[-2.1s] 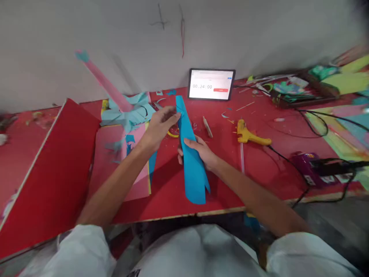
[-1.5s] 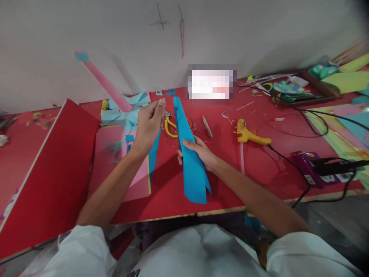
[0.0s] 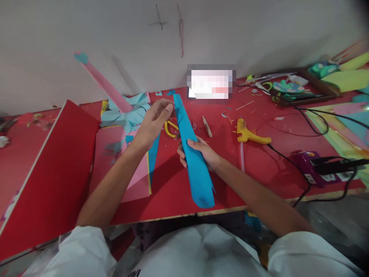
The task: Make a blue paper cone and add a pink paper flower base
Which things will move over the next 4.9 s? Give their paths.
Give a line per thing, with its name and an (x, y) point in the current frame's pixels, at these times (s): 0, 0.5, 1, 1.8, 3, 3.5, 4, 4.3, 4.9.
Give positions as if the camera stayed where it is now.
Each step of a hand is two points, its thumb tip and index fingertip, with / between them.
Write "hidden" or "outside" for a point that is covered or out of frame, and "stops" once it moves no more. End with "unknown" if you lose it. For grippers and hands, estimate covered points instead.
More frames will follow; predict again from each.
blue paper cone: (194, 154) (175, 141) (169, 112) (180, 137) (179, 138) (177, 148) (183, 160) (187, 159) (188, 160)
left hand: (174, 104)/(174, 108) (159, 92)/(164, 102) (160, 54)/(164, 67) (163, 121)/(160, 139) (163, 122)/(168, 130) (152, 118)/(159, 119) (162, 121)/(167, 124) (167, 126)/(171, 125) (168, 127)/(169, 126)
right hand: (187, 140)/(183, 142) (187, 142)/(174, 136) (183, 146)/(178, 129) (182, 142)/(180, 130) (180, 142)/(176, 131) (176, 147)/(172, 130) (177, 142)/(169, 142) (177, 144)/(172, 140) (177, 144)/(173, 140)

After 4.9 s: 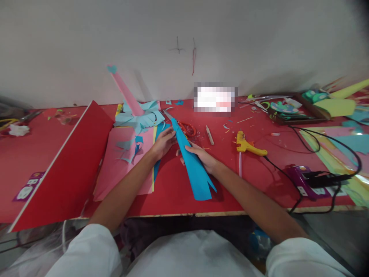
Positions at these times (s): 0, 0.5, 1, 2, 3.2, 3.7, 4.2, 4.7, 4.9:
left hand: (177, 131)/(177, 131) (177, 132)/(176, 131) (174, 129)/(173, 123) (178, 134)/(179, 123) (174, 130)/(172, 132) (175, 130)/(172, 140) (174, 130)/(172, 137) (176, 132)/(177, 126) (175, 133)/(180, 124)

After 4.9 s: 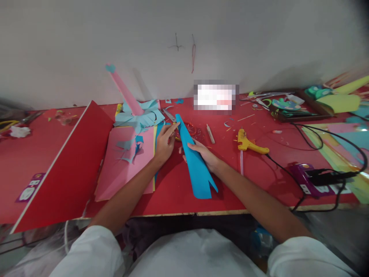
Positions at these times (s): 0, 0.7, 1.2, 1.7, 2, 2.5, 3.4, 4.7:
left hand: (175, 132)/(179, 123) (175, 134)/(183, 126) (176, 135)/(183, 124) (175, 135)/(184, 126) (175, 137)/(184, 125) (174, 138)/(184, 125) (176, 129)/(172, 130) (175, 130)/(172, 123)

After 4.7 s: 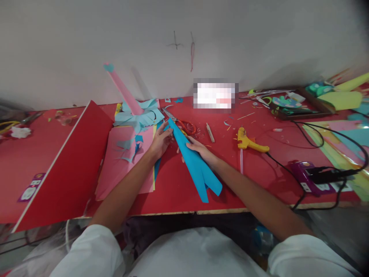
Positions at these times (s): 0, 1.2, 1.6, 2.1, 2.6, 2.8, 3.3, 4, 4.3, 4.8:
left hand: (174, 129)/(171, 123) (175, 129)/(170, 123) (175, 129)/(170, 124) (173, 126)/(172, 124) (176, 129)/(174, 128) (176, 129)/(173, 128) (175, 129)/(172, 128) (174, 129)/(173, 127) (175, 129)/(171, 127) (173, 127)/(169, 130)

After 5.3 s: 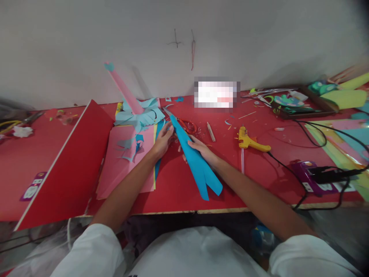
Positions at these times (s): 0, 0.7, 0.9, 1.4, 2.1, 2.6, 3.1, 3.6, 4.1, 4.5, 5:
left hand: (174, 126)/(176, 123) (187, 140)/(187, 142) (188, 141)/(186, 144) (186, 140)/(183, 142) (187, 141)/(185, 141) (188, 146)/(185, 143) stops
right hand: (186, 140)/(180, 136) (185, 141)/(186, 129) (185, 142)/(187, 128) (184, 143)/(184, 130) stops

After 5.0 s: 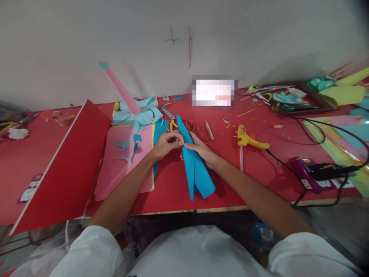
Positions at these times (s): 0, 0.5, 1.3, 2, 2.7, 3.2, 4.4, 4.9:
left hand: (186, 145)/(182, 144) (184, 141)/(180, 143) (185, 143)/(185, 143) (165, 121)/(162, 131) (173, 126)/(174, 126) (174, 127)/(170, 128) (167, 127)/(169, 126) (167, 125)/(170, 126)
right hand: (182, 144)/(181, 130) (182, 142)/(181, 130) (182, 144)/(180, 131) (184, 142)/(178, 136) (183, 144)/(178, 138) (184, 141)/(177, 137) (186, 138)/(173, 143) (183, 147)/(172, 141)

